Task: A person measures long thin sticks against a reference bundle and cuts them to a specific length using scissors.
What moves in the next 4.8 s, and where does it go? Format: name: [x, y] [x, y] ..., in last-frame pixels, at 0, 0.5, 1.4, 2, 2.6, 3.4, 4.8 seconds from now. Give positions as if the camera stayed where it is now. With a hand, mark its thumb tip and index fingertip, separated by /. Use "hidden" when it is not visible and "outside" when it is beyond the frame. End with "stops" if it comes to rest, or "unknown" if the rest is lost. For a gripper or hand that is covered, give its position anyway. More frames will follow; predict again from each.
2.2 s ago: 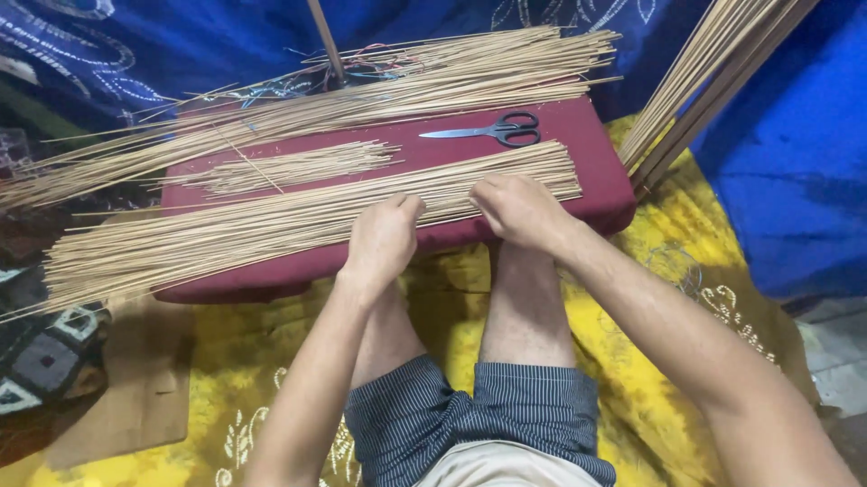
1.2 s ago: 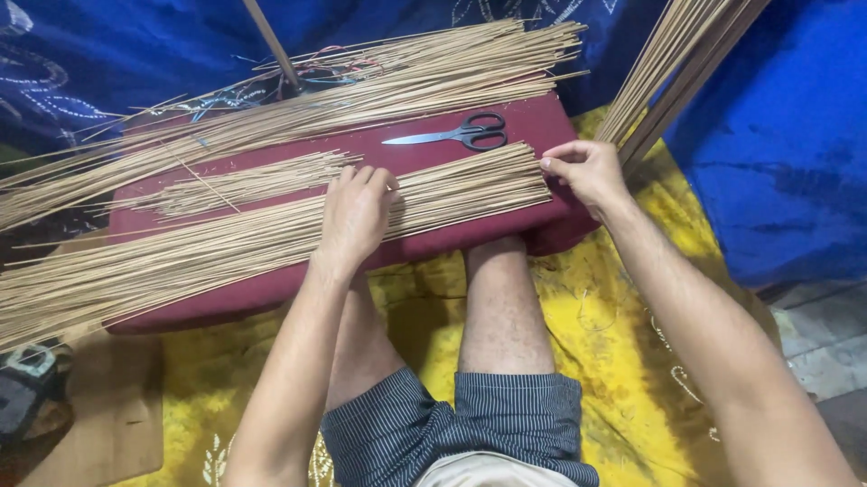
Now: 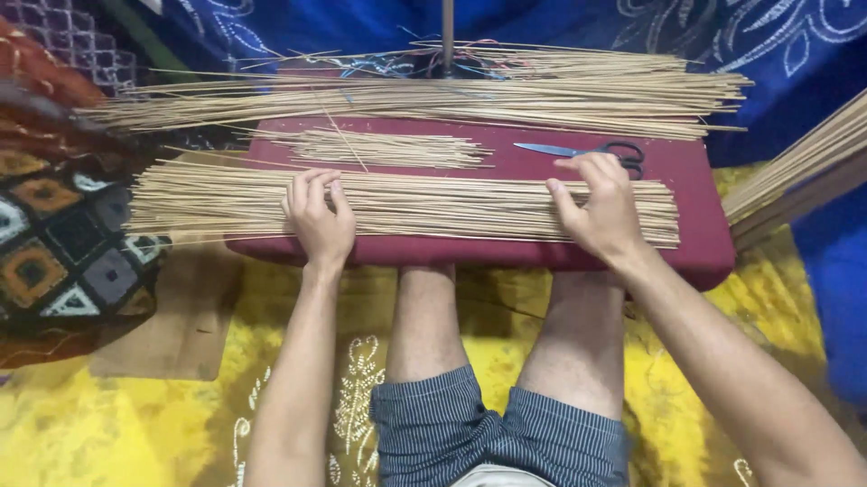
long thin stick: hidden hidden hidden hidden hidden [192, 138] [420, 210]
left hand: [338, 182]/[340, 176] [329, 178]/[336, 174] [333, 176]/[338, 177] [331, 177]/[337, 178] [328, 176]/[335, 178] [331, 182]/[334, 185] [420, 218]/[428, 213]
right hand: [551, 186]/[555, 168] [371, 171]/[385, 170] [448, 125]/[449, 126] [438, 107]/[440, 101] [426, 94]/[432, 97] [423, 100]/[420, 104] [576, 229]/[572, 216]

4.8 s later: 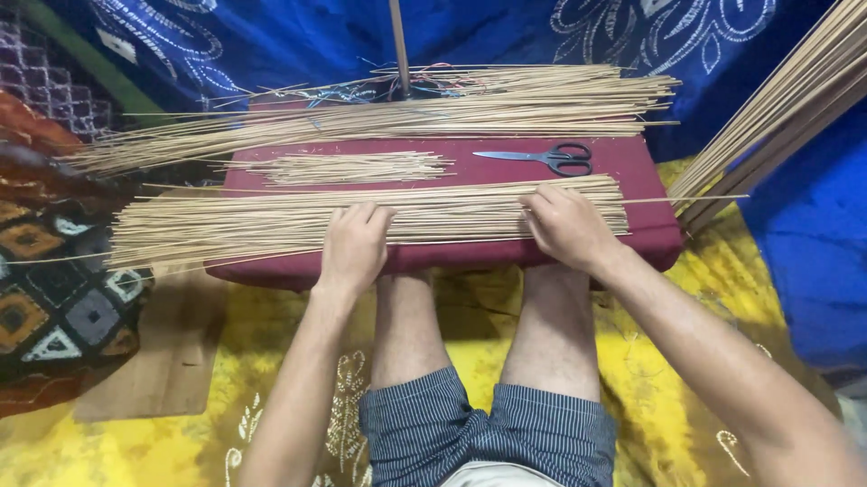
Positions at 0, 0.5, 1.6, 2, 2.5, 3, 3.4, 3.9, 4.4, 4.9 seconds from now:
long thin stick: [386, 211] [359, 221] [366, 193] [364, 189] [370, 187] [377, 184] [385, 182] [381, 188] [372, 198] [356, 228]
left hand: [388, 219]/[394, 214] [464, 221]/[466, 216] [492, 185]/[501, 183] [493, 194]/[499, 184] [496, 195]/[503, 179] [509, 187]/[514, 174] [521, 180]/[534, 171] [516, 189]/[528, 188] [512, 195]/[523, 195] [503, 228]/[512, 230]
right hand: [531, 215]/[526, 204] [502, 226]/[497, 219] [631, 185]/[632, 170] [626, 188]/[628, 176] [631, 183]/[634, 170] [642, 179]/[646, 168] [651, 180]/[654, 165] [652, 183]/[658, 167] [652, 187]/[656, 169] [546, 235]/[544, 231]

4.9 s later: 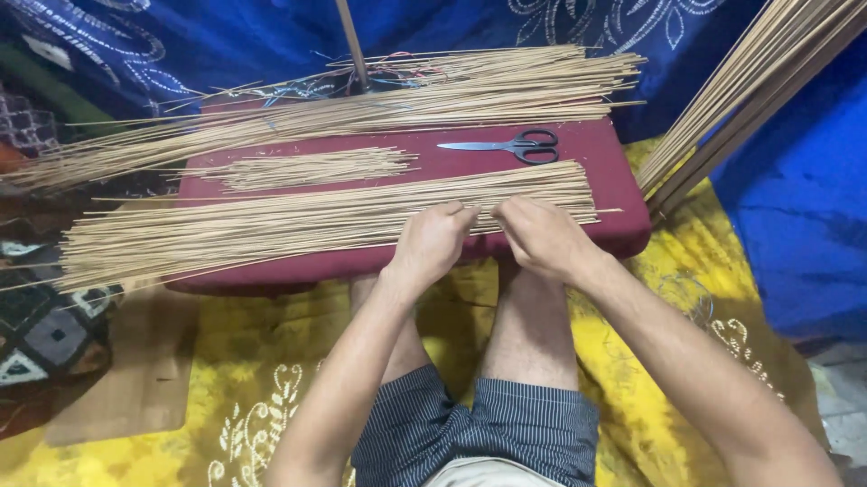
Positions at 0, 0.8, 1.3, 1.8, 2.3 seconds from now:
long thin stick: [309, 231] [328, 248] [373, 246] [416, 242] [464, 248]
left hand: [463, 222]/[472, 223] [433, 237]/[439, 241] [398, 244]/[402, 249] [373, 246]/[383, 250] [393, 246]/[396, 247]
right hand: [506, 226]/[504, 222] [471, 249]/[470, 244] [494, 247]/[490, 239] [502, 246]/[492, 239] [475, 253]/[472, 252]

